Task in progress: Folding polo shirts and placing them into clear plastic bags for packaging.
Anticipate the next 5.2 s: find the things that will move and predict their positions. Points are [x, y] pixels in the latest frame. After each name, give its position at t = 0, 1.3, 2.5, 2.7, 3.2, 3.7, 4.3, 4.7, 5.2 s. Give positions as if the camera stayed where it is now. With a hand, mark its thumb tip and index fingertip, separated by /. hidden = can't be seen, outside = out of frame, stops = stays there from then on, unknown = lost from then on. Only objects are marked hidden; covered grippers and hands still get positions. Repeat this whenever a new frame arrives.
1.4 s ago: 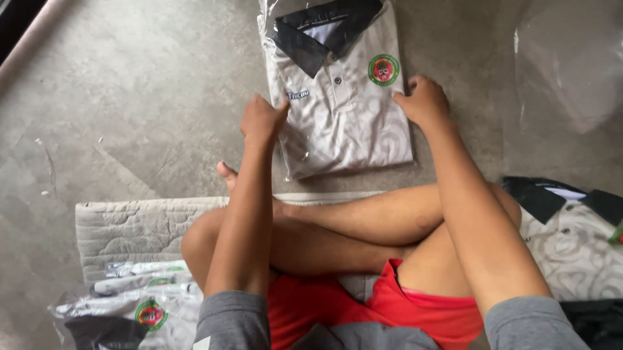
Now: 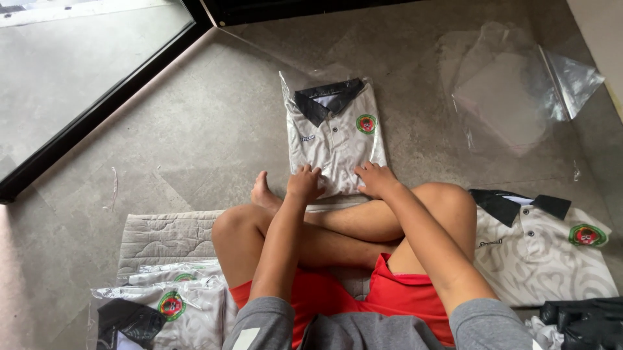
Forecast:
white polo shirt in clear plastic bag: [335, 138] [338, 148] [340, 149] [340, 153] [339, 161] [170, 223] outside outside outside
left hand: [325, 190]/[316, 174] [299, 157]/[284, 155] [310, 153]/[292, 148] [309, 161]/[300, 157] [307, 167]/[300, 154] [151, 248]/[134, 234] outside outside outside
right hand: [359, 188]/[359, 172] [377, 151]/[389, 141] [372, 152]/[377, 147] [374, 153]/[377, 148] [372, 160]/[376, 148] [238, 176]/[230, 162] outside/[202, 328] [230, 331]/[229, 319] [218, 348]/[223, 322]

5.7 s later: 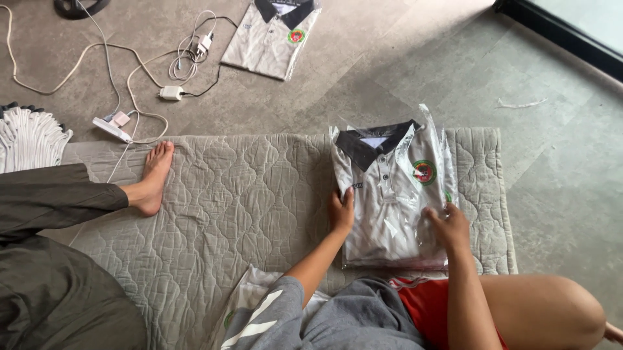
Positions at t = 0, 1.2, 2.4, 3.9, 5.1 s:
white polo shirt in clear plastic bag: [389, 192] [390, 212] stops
left hand: [351, 189]/[344, 192] [383, 203]/[379, 178] [391, 214]/[390, 187] [382, 205]/[371, 176] [373, 186]/[367, 157]
right hand: [426, 212]/[440, 211] [399, 202]/[416, 176] [411, 223]/[426, 198] [402, 192]/[413, 167] [391, 177]/[406, 154]

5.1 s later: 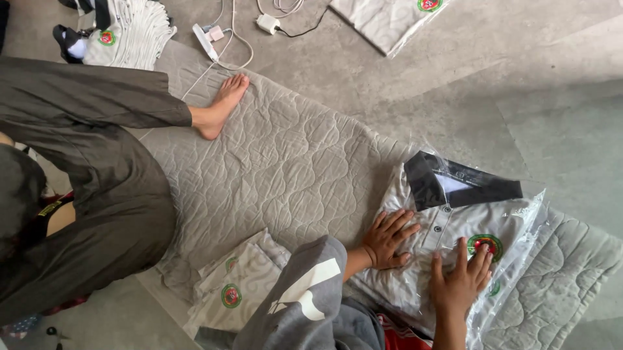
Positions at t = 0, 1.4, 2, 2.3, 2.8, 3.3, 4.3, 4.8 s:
left hand: [410, 255]/[417, 223] outside outside outside outside outside outside outside
right hand: [434, 256]/[463, 239] outside outside outside outside outside outside outside

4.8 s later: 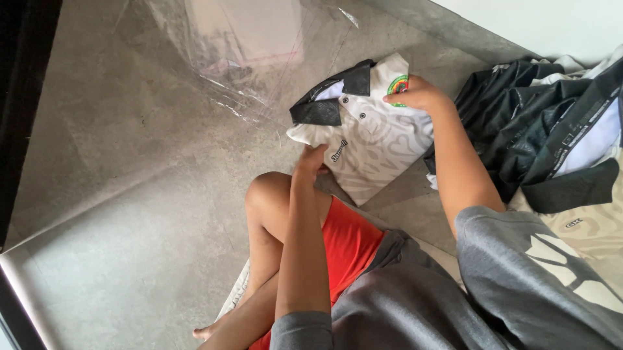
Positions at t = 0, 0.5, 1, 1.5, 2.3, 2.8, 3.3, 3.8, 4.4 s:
white black-collared polo shirt printed Jannah: [366, 128] [370, 125] [374, 129] [289, 120] [149, 251] [135, 238] [125, 254] [151, 253] [151, 253]
left hand: [327, 141]/[312, 142] [323, 133]/[315, 135] [329, 128]/[318, 124] [230, 127]/[218, 110] [135, 275]/[125, 272] [173, 275]/[169, 276] [173, 298]/[170, 296] outside [200, 286]/[196, 286]
right hand: [388, 103]/[394, 88] [400, 98]/[408, 88] [407, 103]/[413, 99] [342, 68]/[352, 64] [155, 197]/[159, 154] [195, 199]/[191, 172] [199, 220]/[179, 207] [219, 229]/[226, 189] [229, 221]/[246, 195]

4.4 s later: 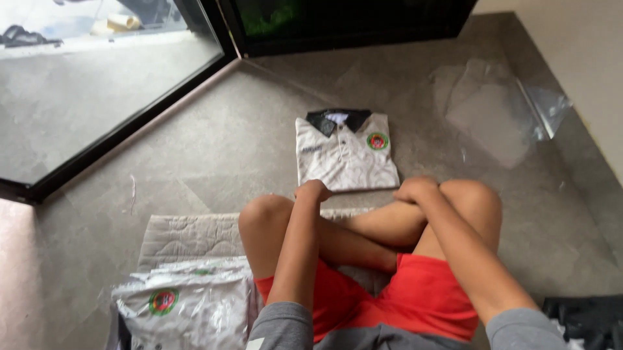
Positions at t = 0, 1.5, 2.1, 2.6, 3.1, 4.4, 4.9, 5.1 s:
white black-collared polo shirt printed Jannah: [345, 153] [348, 136] [346, 144] stops
left hand: [328, 195]/[318, 194] [305, 167]/[301, 168] [306, 168]/[300, 171] [306, 151]/[293, 154] [305, 132]/[291, 136] [305, 135]/[302, 139] stops
right hand: [392, 191]/[412, 194] [392, 160]/[402, 156] [401, 180]/[405, 178] [388, 150]/[398, 155] [379, 130]/[394, 133] [376, 129]/[386, 123] [372, 126]/[378, 127] [371, 127]/[378, 125]

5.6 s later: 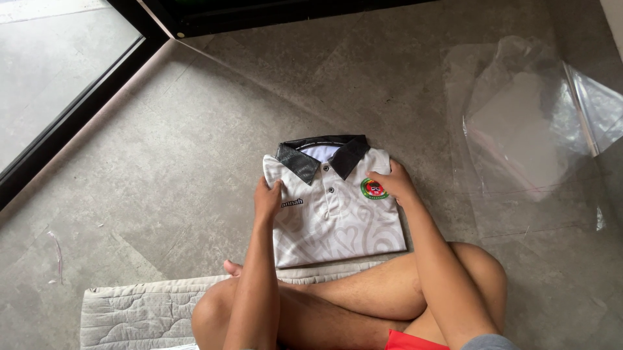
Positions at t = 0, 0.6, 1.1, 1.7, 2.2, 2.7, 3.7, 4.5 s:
white black-collared polo shirt printed Jannah: [333, 202] [330, 200] [312, 202] [324, 198] [328, 194] [329, 191] [327, 189] [332, 182]
left hand: [280, 181]/[275, 184] [326, 182]/[317, 169] [325, 184]/[326, 175] [337, 182]/[327, 173] [328, 188]/[321, 179] [317, 181]/[311, 174] [262, 174]/[251, 175] [278, 240]/[269, 233]
right hand: [366, 176]/[375, 169] [361, 183]/[369, 173] [326, 217]/[325, 193] [356, 153]/[357, 157] [360, 171]/[370, 182] [364, 176]/[370, 152] [375, 150]/[389, 142] [397, 205]/[405, 202]

